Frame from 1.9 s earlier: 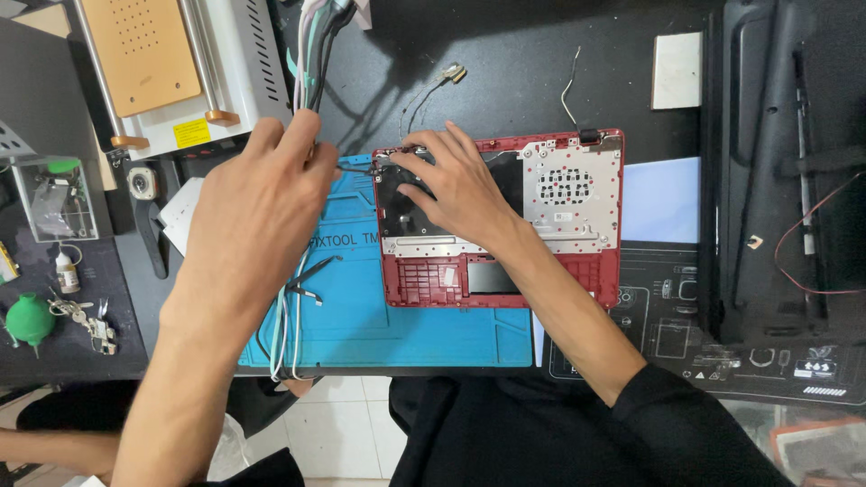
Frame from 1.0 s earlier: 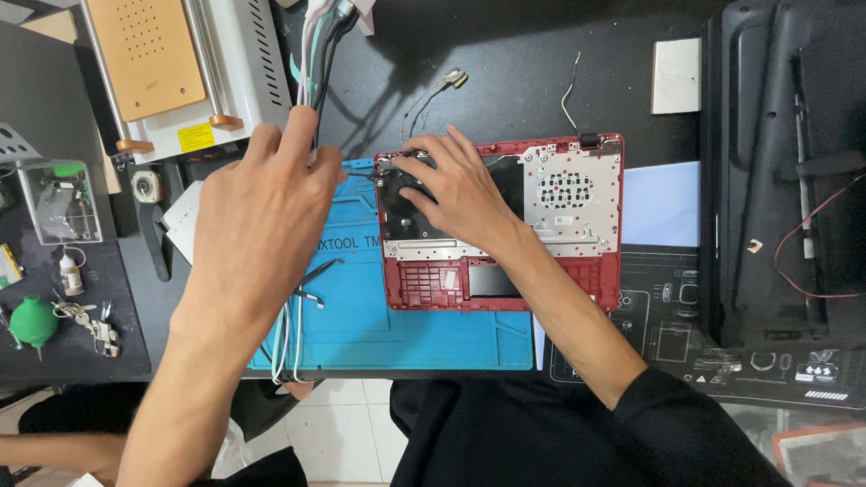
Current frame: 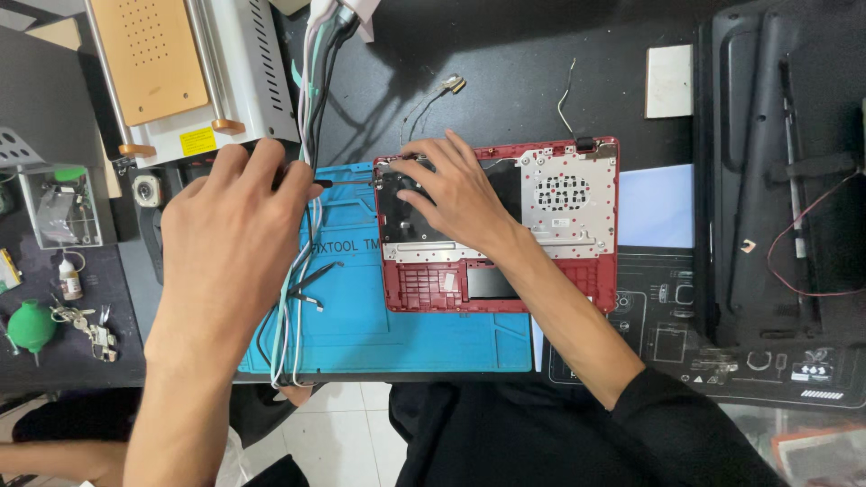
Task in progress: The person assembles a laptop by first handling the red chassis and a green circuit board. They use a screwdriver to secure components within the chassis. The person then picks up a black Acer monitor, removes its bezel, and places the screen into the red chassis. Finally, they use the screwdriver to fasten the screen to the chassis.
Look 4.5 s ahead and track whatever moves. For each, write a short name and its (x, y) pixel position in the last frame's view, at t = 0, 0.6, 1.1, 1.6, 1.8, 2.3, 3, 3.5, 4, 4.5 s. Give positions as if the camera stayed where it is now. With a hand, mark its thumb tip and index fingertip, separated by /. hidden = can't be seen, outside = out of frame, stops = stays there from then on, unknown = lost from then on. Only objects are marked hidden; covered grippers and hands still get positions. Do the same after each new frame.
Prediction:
red laptop chassis: (497, 226) (497, 226) (497, 226) (497, 226) (497, 226) (499, 228) (498, 229) (495, 229) (495, 231) (480, 205)
black-handled screwdriver: (327, 183) (331, 185) (405, 130) (579, 110) (603, 111) (613, 113) (639, 119) (469, 119) (360, 191) (349, 162)
left hand: (316, 195)/(294, 188) (316, 193)/(295, 190) (380, 136)/(348, 142) (562, 108)/(542, 97) (583, 110)/(568, 98) (591, 106)/(584, 99) (597, 122)/(613, 111) (437, 129)/(431, 126) (363, 213)/(382, 222) (347, 182)/(363, 201)
right hand: (403, 197)/(396, 171) (405, 178)/(398, 165) (474, 147)/(464, 100) (614, 164)/(625, 131) (617, 160)/(627, 134) (617, 162)/(625, 138) (615, 154)/(623, 131) (608, 154)/(611, 123) (632, 138)/(617, 115) (627, 118)/(616, 90)

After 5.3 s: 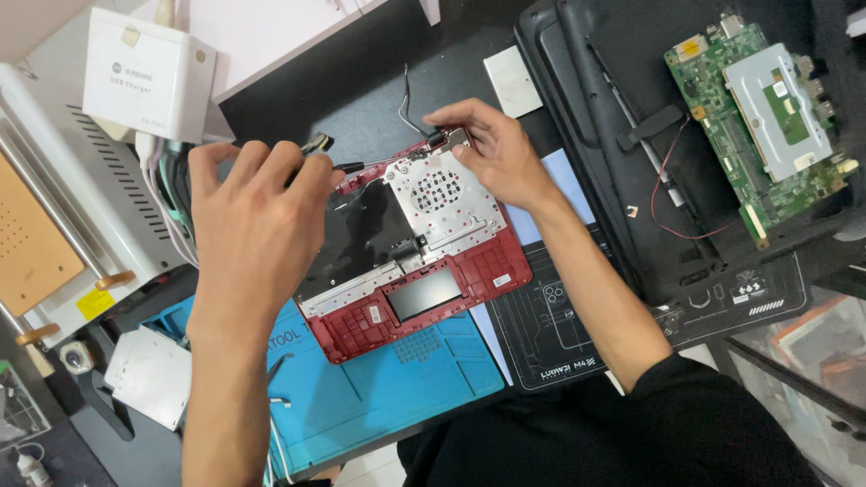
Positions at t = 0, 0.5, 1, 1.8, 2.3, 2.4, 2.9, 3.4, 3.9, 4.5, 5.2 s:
black-handled screwdriver: (357, 166) (380, 150) (458, 133) hidden hidden hidden hidden hidden hidden (440, 139) (398, 131)
left hand: (333, 175)/(313, 182) (355, 166)/(352, 153) (410, 150)/(411, 133) (426, 139)/(426, 132) (431, 136)/(420, 125) (412, 135)/(418, 116) (428, 130)/(423, 116) (417, 134)/(417, 123) (406, 136)/(412, 122) (392, 131)/(389, 127) (387, 129)/(358, 120)

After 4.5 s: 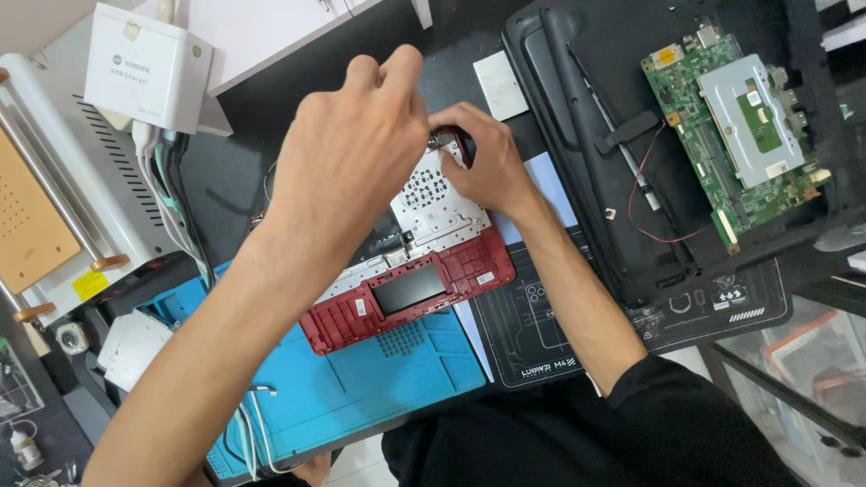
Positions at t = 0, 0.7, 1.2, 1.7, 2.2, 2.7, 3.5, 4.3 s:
black-handled screwdriver: (430, 135) (388, 125) (393, 110) (407, 114) (429, 118) hidden hidden hidden
left hand: (383, 125)/(380, 121) (377, 124)/(348, 113) (381, 107)/(349, 95) (387, 105)/(370, 102) (388, 116)/(396, 101) (399, 114)/(405, 96) (407, 105)/(410, 98) (399, 108)/(401, 97)
right hand: (445, 152)/(432, 126) (436, 145)/(432, 132) (450, 130)/(433, 104) (447, 145)/(437, 109) (447, 144)/(440, 110) (441, 147)/(448, 108) (439, 147)/(448, 110) (442, 146)/(444, 115)

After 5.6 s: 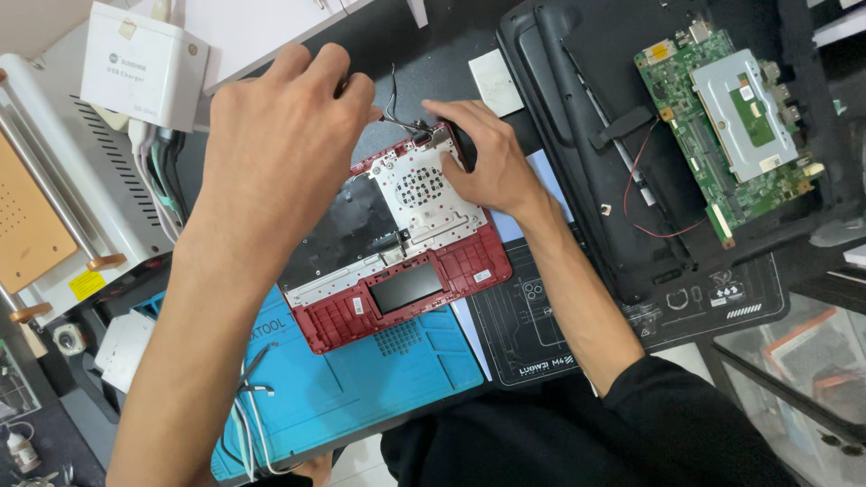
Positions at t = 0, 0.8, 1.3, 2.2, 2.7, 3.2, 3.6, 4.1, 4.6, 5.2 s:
black-handled screwdriver: (384, 115) (431, 101) hidden hidden hidden hidden hidden (366, 133) (279, 210) (157, 381)
left hand: (373, 115)/(348, 103) (397, 111)/(376, 103) (405, 118)/(406, 109) (403, 119)/(412, 106) (401, 116)/(404, 111) (406, 112)/(410, 101) (394, 115)/(396, 108) (352, 132)/(325, 126) (328, 167)/(302, 172) (250, 351)/(250, 353)
right hand: (446, 150)/(429, 105) (439, 150)/(436, 114) (440, 150)/(440, 127) (439, 150)/(451, 136) (442, 149)/(447, 133) (442, 149)/(448, 134) (443, 147)/(444, 128) (435, 145)/(438, 135) (431, 162)/(422, 149) (440, 155)/(434, 134)

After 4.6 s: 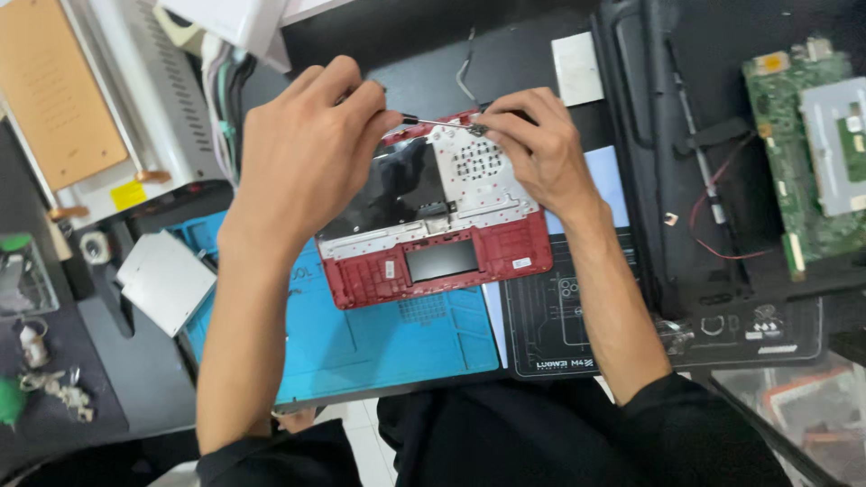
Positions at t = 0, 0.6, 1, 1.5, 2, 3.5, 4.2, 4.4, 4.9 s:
red laptop chassis: (428, 207) (418, 212) (418, 214) (406, 212) (405, 210) (412, 212) stops
black-handled screwdriver: (411, 119) (199, 297) (228, 301) (183, 302) stops
left hand: (395, 115)/(367, 115) (268, 295)/(266, 296) (298, 296)/(290, 299) (339, 283)/(306, 264) (333, 284)/(303, 264) (283, 210)/(278, 189) (283, 211)/(277, 177) (284, 208)/(279, 175) (278, 199)/(278, 179)
right hand: (487, 134)/(482, 118) (494, 130)/(492, 107) (493, 125)/(496, 110) (496, 127)/(504, 104) (500, 138)/(510, 117) (487, 116)/(475, 94) stops

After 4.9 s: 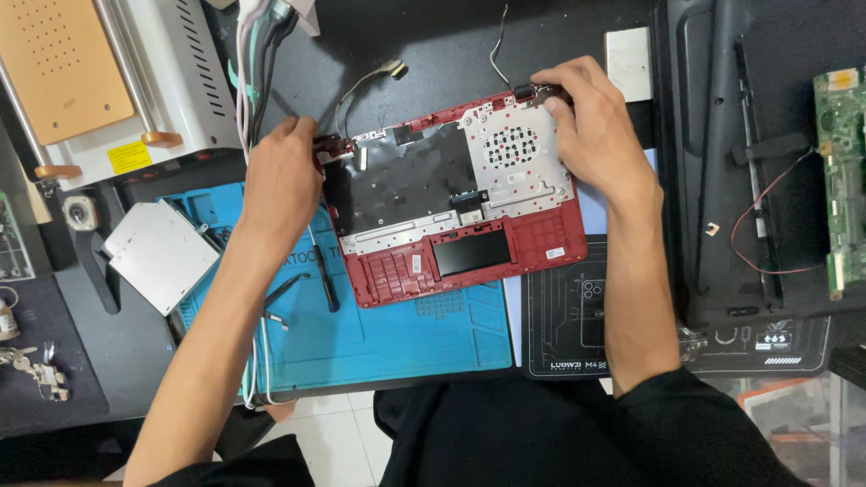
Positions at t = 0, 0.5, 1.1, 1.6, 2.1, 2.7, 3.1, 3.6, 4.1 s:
left hand: (305, 162)/(310, 141) (437, 123)/(420, 109) (535, 109)/(523, 95) (532, 110)/(533, 90) (518, 82)/(530, 75) (364, 179)/(365, 162) (405, 308)/(382, 273) (408, 301)/(381, 269) (367, 282)/(338, 259)
right hand: (554, 102)/(541, 80) (550, 116)/(551, 68) (540, 136)/(554, 53) (534, 143)/(558, 57) (536, 142)/(559, 58) (541, 124)/(550, 70) (543, 120)/(552, 75) (543, 118)/(553, 77) (562, 111)/(568, 101)

